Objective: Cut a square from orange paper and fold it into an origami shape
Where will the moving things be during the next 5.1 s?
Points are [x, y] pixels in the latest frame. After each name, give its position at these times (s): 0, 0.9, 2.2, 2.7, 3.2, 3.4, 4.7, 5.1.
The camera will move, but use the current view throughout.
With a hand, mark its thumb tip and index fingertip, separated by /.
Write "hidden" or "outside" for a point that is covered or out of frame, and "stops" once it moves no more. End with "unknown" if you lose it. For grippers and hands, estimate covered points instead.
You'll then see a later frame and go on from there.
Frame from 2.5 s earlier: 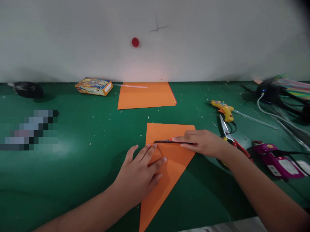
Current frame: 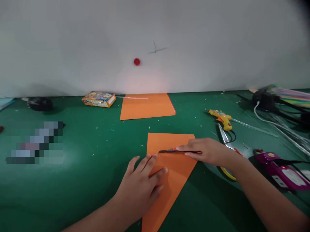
left hand: [163, 182]/[166, 170] [155, 181]/[165, 170] [162, 184]/[166, 170] stops

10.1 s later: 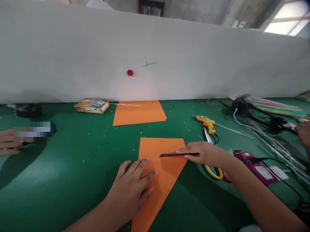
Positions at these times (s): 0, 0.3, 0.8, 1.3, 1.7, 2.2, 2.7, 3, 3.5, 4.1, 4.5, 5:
red and black utility knife: [179, 154] [180, 154] [180, 155] [181, 155] [182, 155] [185, 155] [188, 156] [188, 156] [190, 156] [193, 156] [194, 156] [197, 155]
right hand: [186, 155]/[175, 153] [186, 155]/[175, 153] [187, 155]/[176, 153] [188, 156]/[176, 153] [188, 156]/[178, 153] [192, 157]/[181, 153] [193, 157]/[183, 153] [195, 157]/[184, 153] [196, 157]/[185, 154] [198, 158]/[187, 154] [199, 158]/[188, 154] [202, 157]/[192, 152]

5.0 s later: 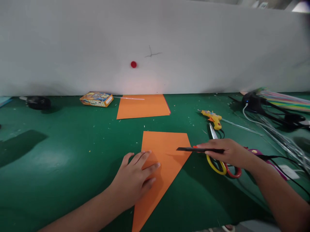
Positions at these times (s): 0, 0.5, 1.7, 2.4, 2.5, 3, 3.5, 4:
red and black utility knife: [200, 150] [185, 137] [166, 139] stops
folded orange paper: [160, 169] [155, 167] stops
left hand: [155, 175]/[159, 165] [147, 172]/[154, 166] [147, 168]/[154, 159] [147, 168]/[155, 160] [147, 168]/[155, 160] [144, 167]/[158, 164] stops
right hand: [205, 151]/[195, 146] [189, 142]/[182, 135] [170, 143]/[164, 138] stops

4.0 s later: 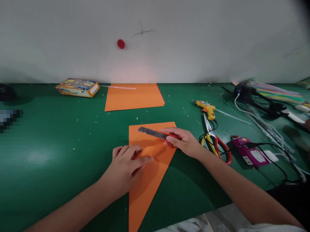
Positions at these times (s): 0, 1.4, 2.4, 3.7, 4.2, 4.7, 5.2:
red and black utility knife: [160, 135] [157, 135] [165, 125] [169, 128] stops
left hand: [137, 161]/[151, 160] [137, 160]/[148, 156] [138, 159]/[146, 147] [139, 158]/[148, 153] [138, 158]/[149, 153] [136, 158]/[148, 152] [139, 162]/[146, 152]
right hand: [166, 137]/[160, 131] [162, 137]/[156, 132] [172, 129]/[162, 130] [164, 145]/[162, 146] [166, 145]/[163, 145] [164, 145]/[161, 145] [169, 141]/[162, 141]

